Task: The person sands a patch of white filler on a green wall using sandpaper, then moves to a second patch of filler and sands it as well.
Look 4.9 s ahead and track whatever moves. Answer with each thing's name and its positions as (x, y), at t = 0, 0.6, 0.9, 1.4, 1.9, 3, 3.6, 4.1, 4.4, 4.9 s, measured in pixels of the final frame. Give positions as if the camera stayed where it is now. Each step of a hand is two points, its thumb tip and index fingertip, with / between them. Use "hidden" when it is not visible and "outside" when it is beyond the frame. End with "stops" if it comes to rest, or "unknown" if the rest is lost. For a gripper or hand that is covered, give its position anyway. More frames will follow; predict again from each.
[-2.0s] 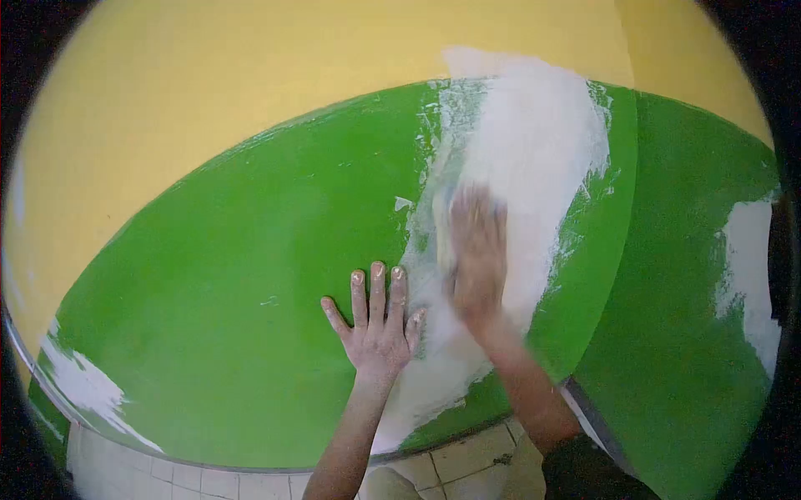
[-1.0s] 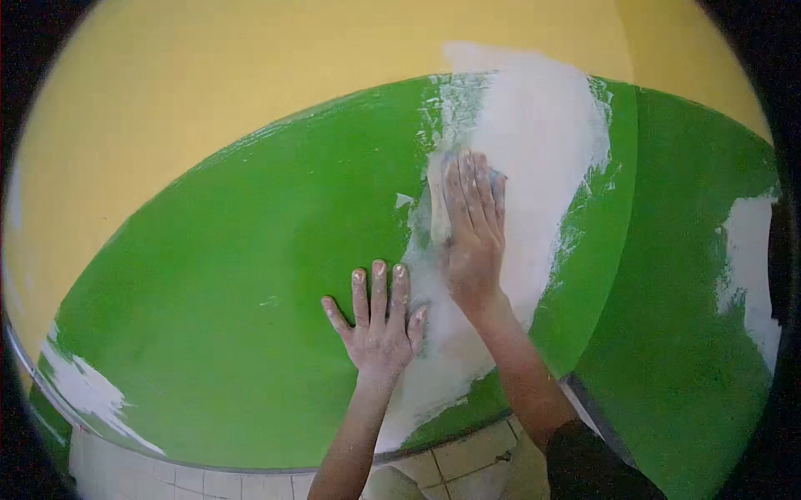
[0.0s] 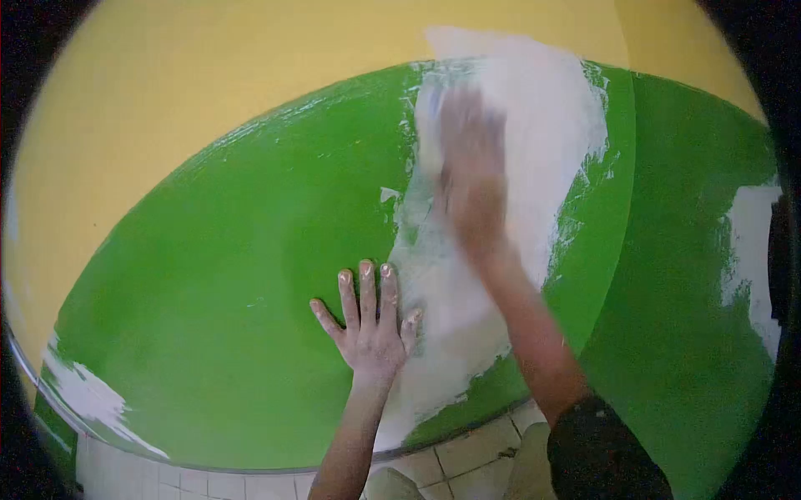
folded reddish-brown sandpaper: (457, 127) (436, 257) (437, 41) (496, 57) (528, 74) (537, 287) (471, 299) (424, 332) (353, 351) (446, 342)
right hand: (429, 178)/(441, 116) (429, 253)/(426, 201) (424, 82)/(435, 25) (490, 78)/(511, 31) (539, 95)/(544, 53) (527, 304)/(542, 282) (481, 309)/(478, 285) (444, 332)/(431, 320) (510, 286)/(507, 273) (537, 286)/(530, 269)

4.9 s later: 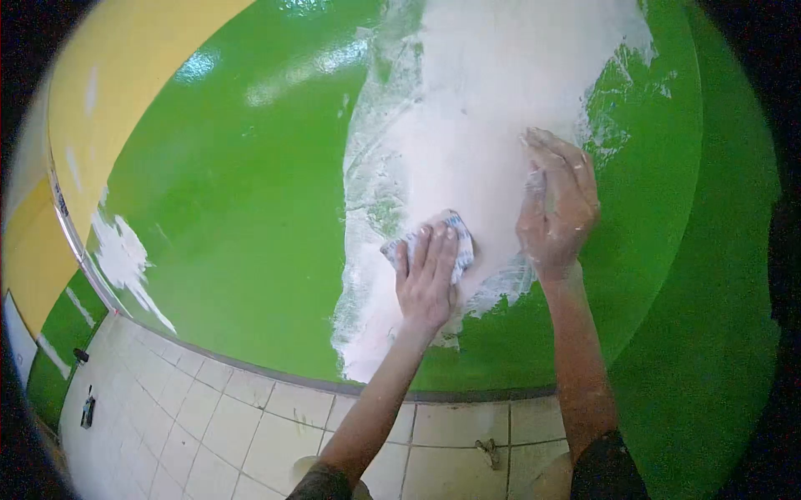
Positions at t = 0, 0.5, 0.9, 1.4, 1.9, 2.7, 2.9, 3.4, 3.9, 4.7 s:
folded reddish-brown sandpaper: (431, 247) (417, 217) (412, 224) (409, 222) (412, 207) (370, 164) (406, 273) (414, 254) (453, 229) (474, 117)
left hand: (441, 253)/(442, 216) (440, 226)/(428, 192) (437, 223)/(419, 190) (433, 223)/(418, 190) (438, 214)/(420, 178) (409, 185)/(381, 151) (427, 272)/(407, 245) (436, 256)/(421, 225) (462, 242)/(473, 208) (501, 153)/(496, 109)
right hand: (541, 166)/(530, 137) (515, 167)/(516, 120) (520, 182)/(513, 138) (524, 179)/(514, 147) (530, 182)/(522, 149) (528, 191)/(518, 163) (529, 186)/(519, 159) (516, 184)/(517, 144) (530, 178)/(544, 133) (564, 184)/(570, 144)

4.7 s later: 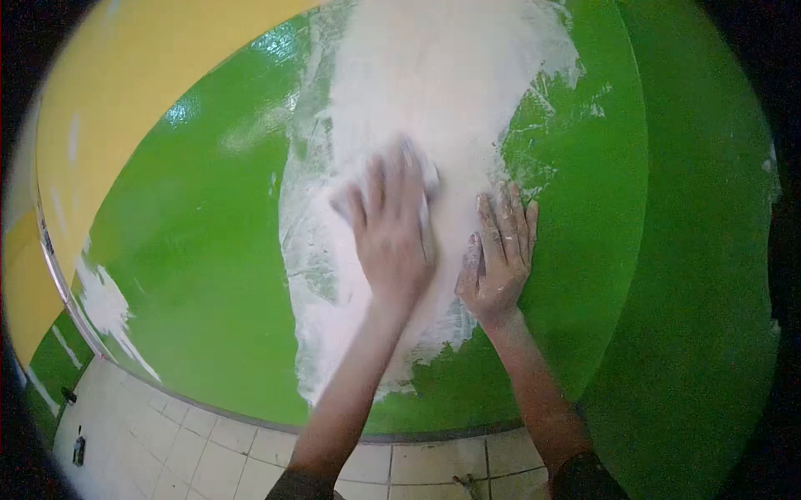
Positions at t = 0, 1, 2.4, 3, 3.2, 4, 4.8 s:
folded reddish-brown sandpaper: (386, 185) (371, 230) (384, 251) (355, 284) (373, 270) (390, 307) (329, 311)
left hand: (415, 216)/(405, 174) (402, 253)/(386, 214) (407, 267)/(402, 226) (335, 273)/(350, 268) (355, 284)/(357, 275) (316, 286)/(297, 256) (309, 329)/(289, 274)
right hand: (480, 237)/(483, 196) (511, 228)/(503, 202) (495, 239)/(488, 209) (352, 306)/(354, 277) (374, 281)/(378, 260) (395, 318)/(366, 294) (322, 320)/(333, 299)

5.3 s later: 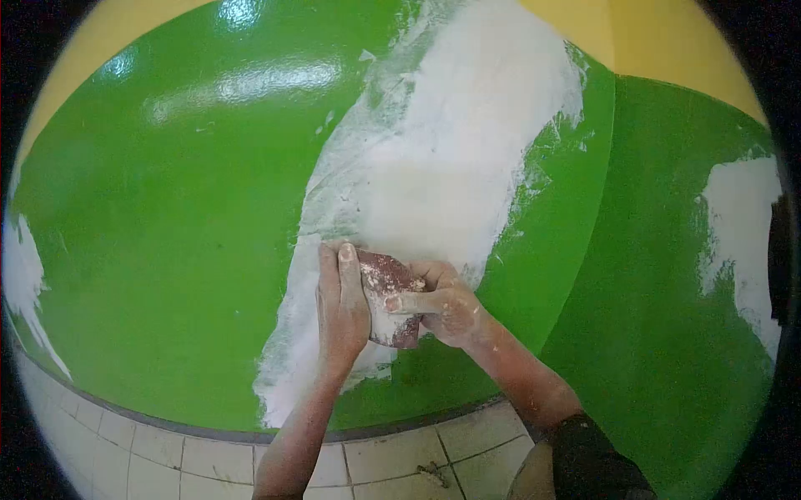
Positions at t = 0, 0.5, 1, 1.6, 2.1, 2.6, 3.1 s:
folded reddish-brown sandpaper: (388, 297) (401, 272) (410, 263) (413, 263) (399, 258) (388, 252) (390, 268)
left hand: (345, 251)/(348, 246) (379, 254)/(393, 256) (400, 258)/(409, 244) (406, 265)/(403, 242) (385, 256)/(388, 237) (383, 253)/(382, 231) (399, 265)/(391, 243)
right hand: (391, 305)/(375, 271) (395, 293)/(398, 232) (402, 289)/(421, 222) (413, 297)/(405, 237) (437, 265)/(424, 234) (416, 275)/(425, 242) (418, 280)/(417, 268)

